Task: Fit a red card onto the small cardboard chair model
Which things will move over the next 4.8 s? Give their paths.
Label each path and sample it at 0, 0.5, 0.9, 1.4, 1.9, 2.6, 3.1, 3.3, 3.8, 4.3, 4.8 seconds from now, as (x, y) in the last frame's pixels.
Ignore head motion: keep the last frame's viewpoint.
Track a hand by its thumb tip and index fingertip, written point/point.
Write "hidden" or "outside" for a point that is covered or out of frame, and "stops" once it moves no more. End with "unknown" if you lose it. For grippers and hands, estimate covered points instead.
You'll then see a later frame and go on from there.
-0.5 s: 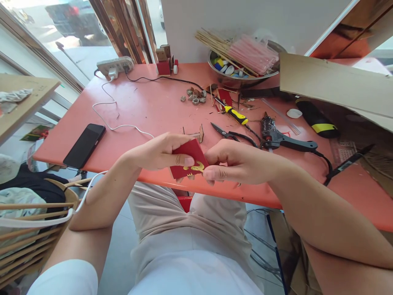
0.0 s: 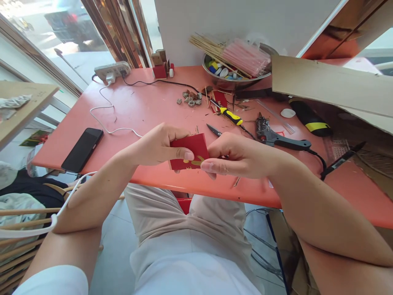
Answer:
red card with brown cardboard back: (189, 152) (179, 157) (177, 154) (186, 150) (193, 161) (190, 158) (192, 161) (185, 149) (179, 150) (184, 155) (191, 166)
left hand: (212, 160)/(188, 159) (206, 173)/(177, 167) (199, 160)/(179, 162) (206, 162)/(189, 154) (207, 168)/(195, 159) (213, 163)/(187, 161) (213, 166)/(184, 166) (203, 150)/(184, 155) (191, 147)/(188, 157) (198, 154)/(193, 162) (206, 165)/(188, 172)
right hand: (191, 171)/(216, 177) (176, 177)/(211, 179) (177, 168)/(206, 175) (189, 154)/(205, 166) (187, 147)/(214, 162) (186, 146)/(216, 162) (197, 144)/(222, 159) (192, 153)/(218, 160) (183, 155)/(213, 164) (193, 153)/(217, 168) (190, 153)/(218, 165)

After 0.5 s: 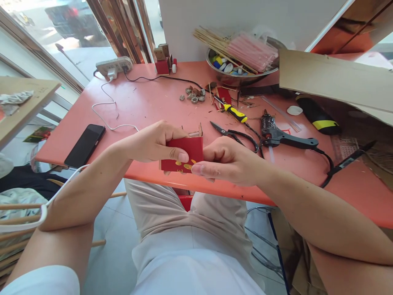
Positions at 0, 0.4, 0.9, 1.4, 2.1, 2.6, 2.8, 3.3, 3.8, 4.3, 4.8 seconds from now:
red card with brown cardboard back: (183, 154) (180, 150) (189, 147) (197, 158) (194, 155) (196, 157) (188, 145) (183, 146) (187, 151) (195, 164) (192, 177)
left hand: (211, 170)/(181, 164) (204, 157)/(182, 159) (211, 159)/(192, 151) (210, 165)/(199, 156) (218, 160)/(190, 158) (219, 163)/(187, 163) (208, 146)/(187, 152) (195, 143)/(191, 154) (203, 151)/(196, 159) (211, 162)/(191, 169) (200, 171)/(190, 180)
right hand: (180, 174)/(215, 177) (182, 164)/(210, 172) (193, 151)/(208, 164) (192, 144)/(218, 159) (190, 142)/(220, 160) (203, 140)/(227, 156) (197, 149)/(223, 157) (187, 152)/(217, 161) (197, 150)/(221, 165) (194, 150)/(223, 163) (181, 160)/(216, 166)

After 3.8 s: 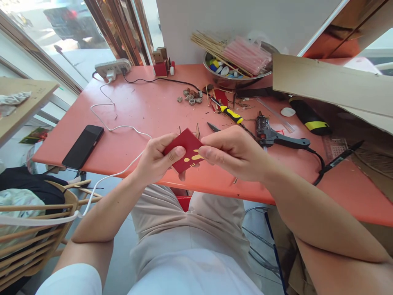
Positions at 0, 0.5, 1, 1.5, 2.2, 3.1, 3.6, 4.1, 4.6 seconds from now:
red card with brown cardboard back: (184, 151) (191, 162) (188, 176) (179, 139) (187, 135) (206, 109) (194, 127) stops
small cardboard chair model: (194, 133) (194, 133) (194, 133) (194, 133) (194, 133) (194, 133) (184, 137) (187, 138) (188, 140)
left hand: (199, 150)/(193, 159) (206, 160)/(188, 169) (196, 170)/(187, 179) (172, 130)/(183, 130) (181, 133)/(199, 145) (180, 141)/(175, 117) (182, 143)/(187, 127) (180, 143)/(181, 127) (182, 145)/(186, 124)
right hand: (193, 149)/(217, 164) (191, 149)/(218, 162) (178, 159)/(212, 165) (194, 143)/(169, 134) (202, 123)/(189, 129) (207, 112)/(197, 105) (199, 126)/(184, 124) (191, 126)/(184, 131) (191, 123)/(182, 131)

